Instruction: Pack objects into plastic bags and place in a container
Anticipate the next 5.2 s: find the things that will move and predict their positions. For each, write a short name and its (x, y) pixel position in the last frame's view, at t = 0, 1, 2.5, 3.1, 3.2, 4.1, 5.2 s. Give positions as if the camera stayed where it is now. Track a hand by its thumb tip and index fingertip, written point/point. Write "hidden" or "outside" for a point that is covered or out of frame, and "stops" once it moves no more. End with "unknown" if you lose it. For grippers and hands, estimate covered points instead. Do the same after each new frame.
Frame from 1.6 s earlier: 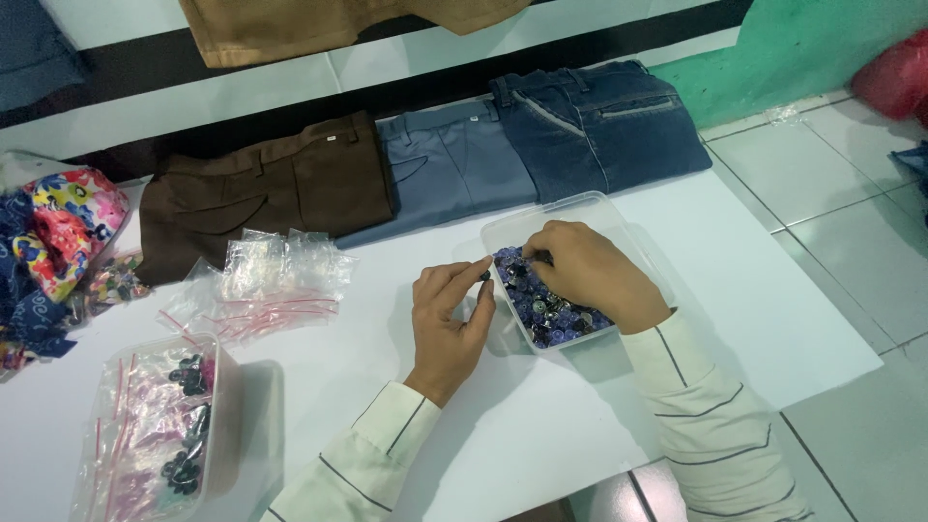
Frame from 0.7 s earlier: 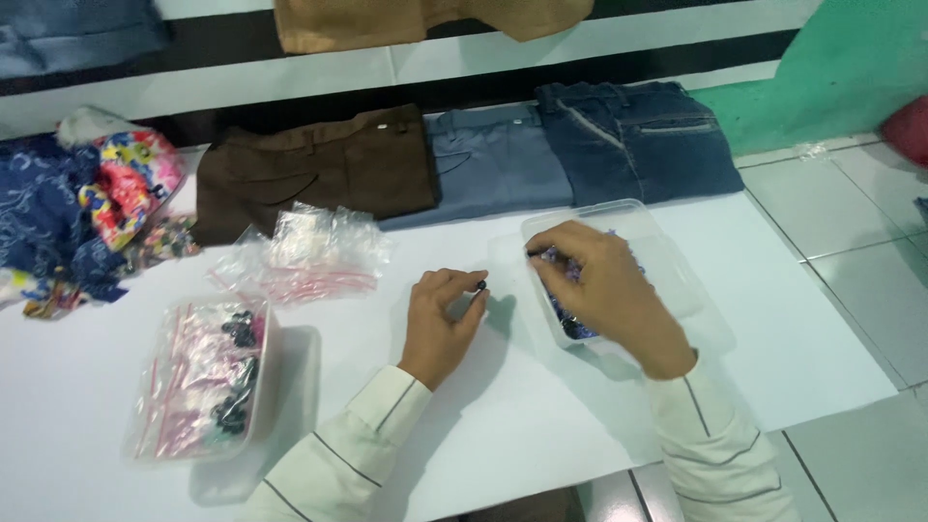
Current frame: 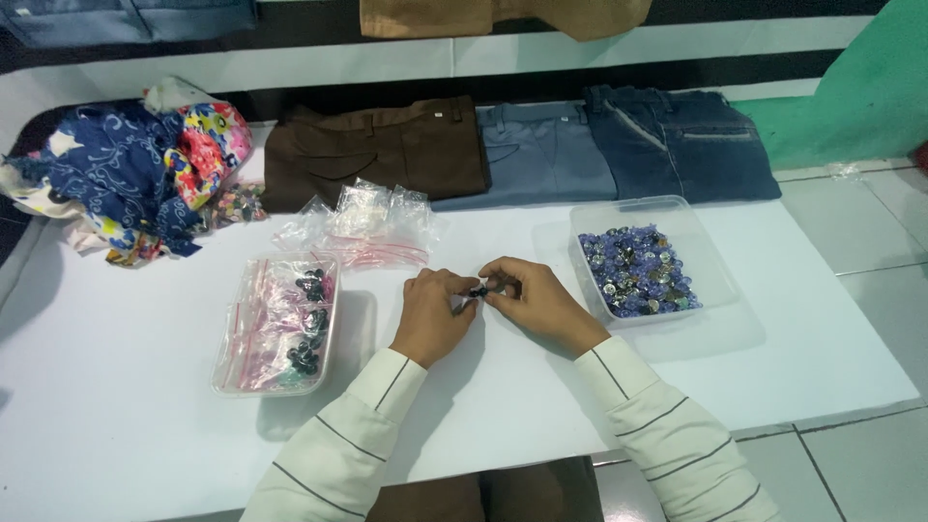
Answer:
black button: (476, 291) (473, 309) (494, 313) stops
black button: (484, 290) (491, 314) (509, 313) stops
left hand: (471, 304)/(478, 287) (469, 314)/(483, 310) (462, 332)/(485, 319) (501, 321)/(525, 307) (529, 317)/(554, 304) (596, 305)/(616, 300) (596, 293)/(603, 281)
right hand: (489, 300)/(480, 279) (494, 324)/(491, 303) (627, 279)/(619, 254) (654, 311)/(627, 307) (659, 296)/(633, 294) (629, 314)/(621, 308) (618, 304)/(618, 299)

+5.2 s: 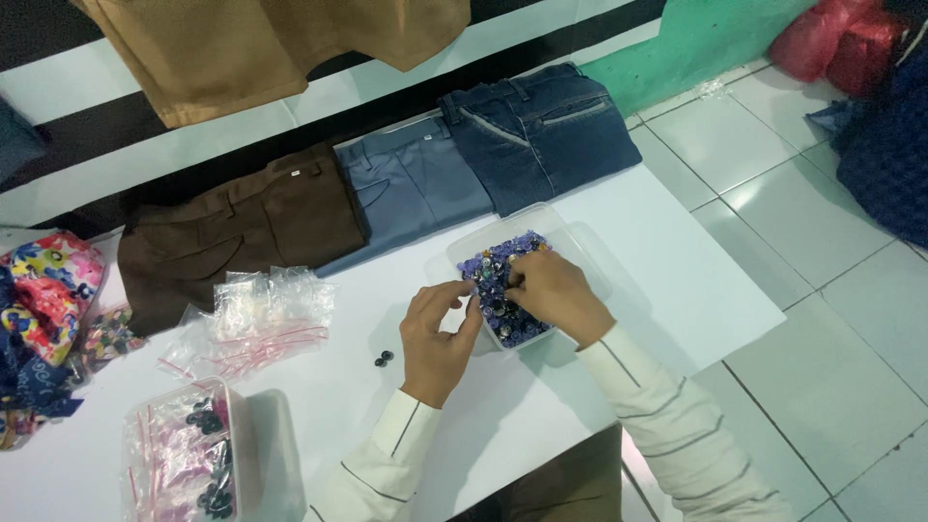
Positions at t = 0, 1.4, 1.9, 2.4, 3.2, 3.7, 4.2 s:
black button: (380, 362) (380, 362) (380, 362) (380, 362) (380, 362) (367, 339) (383, 331)
black button: (387, 355) (387, 355) (387, 355) (387, 355) (387, 355) (371, 335) (390, 324)
black button: hidden hidden (506, 247) (458, 274) (375, 317) stops
black button: hidden hidden hidden (516, 241) (381, 312) stops
left hand: (473, 299)/(474, 286) (561, 245)/(566, 227) (503, 257)/(504, 245) (462, 274)/(463, 264) (377, 323)/(383, 314) (376, 336)/(376, 324) (367, 317)/(370, 302)
right hand: (510, 292)/(511, 285) (572, 233)/(568, 226) (539, 277)/(528, 260) (526, 247)/(518, 239) (388, 317)/(381, 307) (385, 327)/(378, 318) (391, 296)/(381, 290)

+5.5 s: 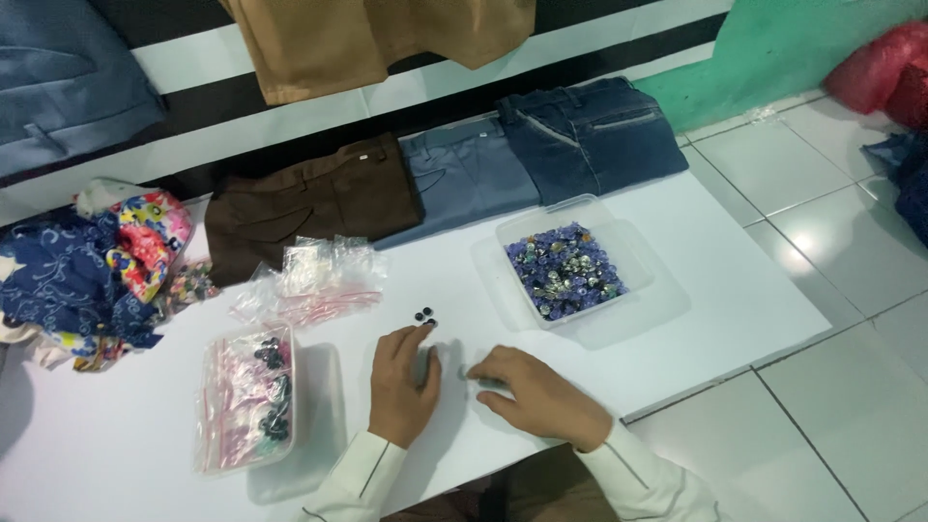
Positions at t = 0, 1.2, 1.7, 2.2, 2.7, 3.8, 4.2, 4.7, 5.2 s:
black button: (420, 331) (420, 331) (420, 331) (420, 331) (420, 331) (420, 331) (417, 321) (418, 325) (429, 312)
black button: hidden hidden hidden hidden (515, 256) (407, 303) (398, 298) stops
black button: hidden hidden hidden hidden (528, 249) (416, 295) (410, 288) stops
left hand: (432, 351)/(430, 325) (537, 268)/(548, 248) (548, 261)/(556, 249) (535, 263)/(539, 248) (519, 260)/(522, 251) (406, 313)/(408, 302) (415, 333)/(411, 319) (414, 334)/(412, 324) (402, 321)/(407, 309)
right hand: (480, 396)/(466, 376) (568, 261)/(558, 239) (557, 255)/(545, 237) (570, 261)/(558, 255) (537, 251)/(524, 237) (424, 288)/(416, 283) (425, 315)/(429, 313) (416, 324)/(424, 315) (416, 308)/(413, 304)

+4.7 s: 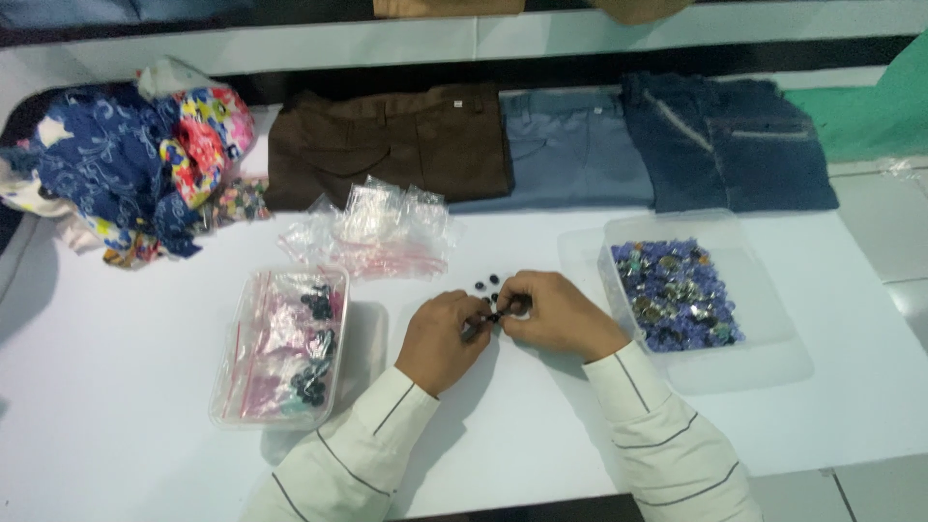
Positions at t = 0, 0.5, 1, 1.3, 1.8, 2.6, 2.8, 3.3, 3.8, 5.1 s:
black button: (490, 319) (510, 304) stops
black button: (496, 318) (517, 301) stops
black button: (488, 308) (486, 303) (510, 290) stops
black button: (494, 297) (493, 301) (519, 288) stops
black button: (480, 286) (480, 286) (484, 286) (494, 298) (501, 290) (513, 275) stops
black button: (494, 278) (494, 278) (496, 281) (505, 293) (512, 285) (524, 272) stops
black button: hidden hidden hidden hidden hidden hidden hidden (712, 232) (711, 238) (501, 253)
left hand: (486, 328)/(484, 317) (479, 313)/(486, 300) (476, 294)/(482, 273) (487, 305)/(496, 291) (534, 314)/(552, 287) (677, 255)/(710, 249) (664, 257)/(698, 245) (701, 247)/(711, 225) (708, 247)/(704, 235) (492, 260)/(501, 250)
right hand: (494, 320)/(504, 312) (499, 304)/(495, 297) (504, 280)/(498, 269) (506, 293)/(499, 291) (558, 307)/(546, 297) (729, 244)/(719, 244) (713, 242)/(706, 250) (712, 237)/(707, 227) (737, 282)/(734, 274) (520, 246)/(511, 239)

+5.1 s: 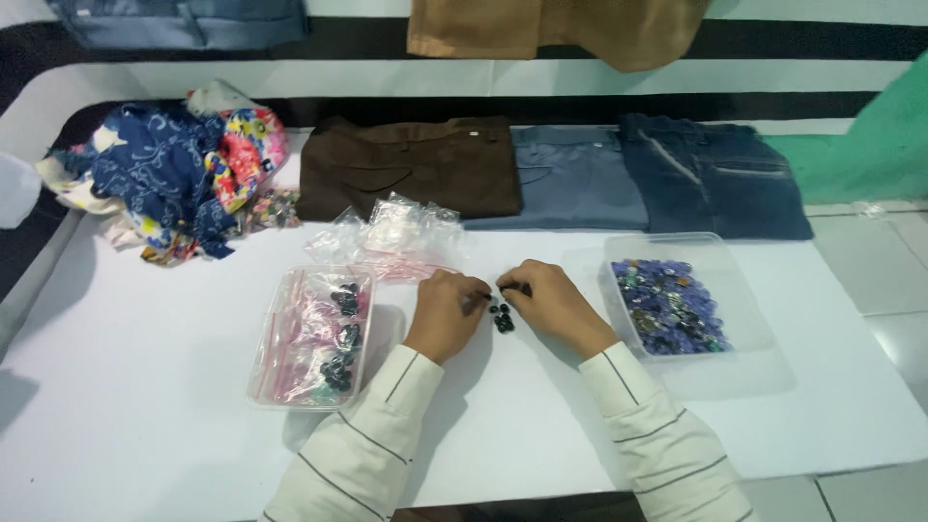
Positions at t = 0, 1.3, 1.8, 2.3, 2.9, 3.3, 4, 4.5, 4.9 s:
small clear zip bag: hidden (486, 239) (517, 234) (518, 230) (512, 238) (513, 236) (518, 238) (511, 245) (528, 273)
black button: (487, 296) (499, 313) hidden hidden hidden hidden hidden hidden hidden
black button: (502, 289) (509, 308) hidden hidden hidden hidden hidden hidden hidden
left hand: (479, 301)/(488, 292) (472, 259)/(477, 253) (531, 279)/(533, 262) (522, 272)/(533, 261) (526, 272)/(529, 268) (526, 271)/(531, 269) (526, 271)/(527, 268) (515, 274)/(519, 261) (528, 285)/(538, 260)
right hand: (506, 291)/(498, 283) (518, 275)/(512, 270) (535, 264)/(529, 244) (533, 264)/(530, 245) (530, 263)/(525, 252) (529, 266)/(527, 253) (531, 261)/(524, 261) (532, 267)/(529, 257) (531, 268)/(523, 263)

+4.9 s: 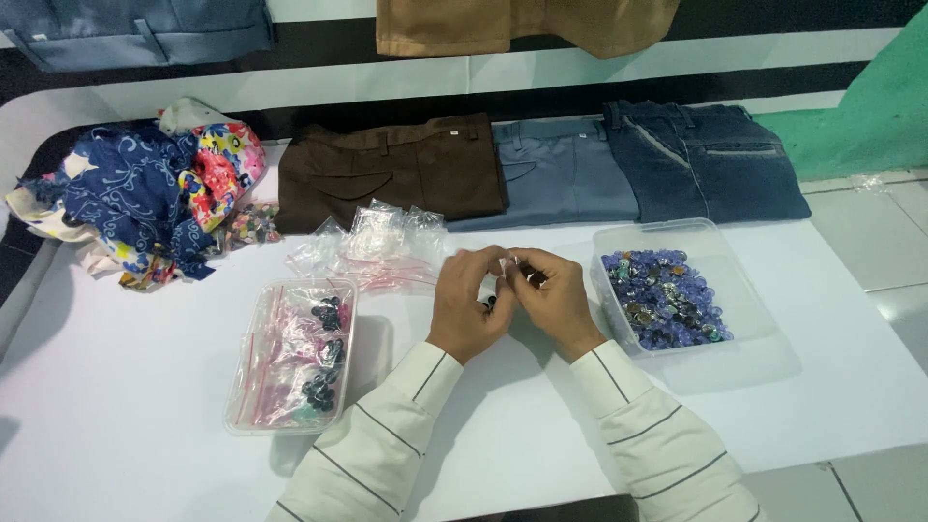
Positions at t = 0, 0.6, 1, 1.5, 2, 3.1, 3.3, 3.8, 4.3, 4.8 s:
small clear zip bag: (502, 268) (505, 275) (510, 274) (510, 272) (496, 275) (460, 251) (462, 255) (479, 263) (475, 267) (461, 253)
left hand: (502, 281)/(509, 255) (521, 288)/(516, 243) (523, 295)/(513, 246) (523, 294)/(513, 245) (516, 289)/(503, 250) (483, 254)/(459, 230) (489, 260)/(462, 238) (504, 273)/(476, 240) (503, 270)/(478, 239) (483, 249)/(458, 232)
right hand: (505, 263)/(497, 259) (514, 265)/(504, 256) (507, 263)/(507, 256) (504, 258)/(500, 264) (507, 257)/(503, 260) (503, 310)/(481, 304) (497, 308)/(490, 299) (517, 256)/(519, 244) (517, 249)/(514, 240) (474, 318)/(492, 296)

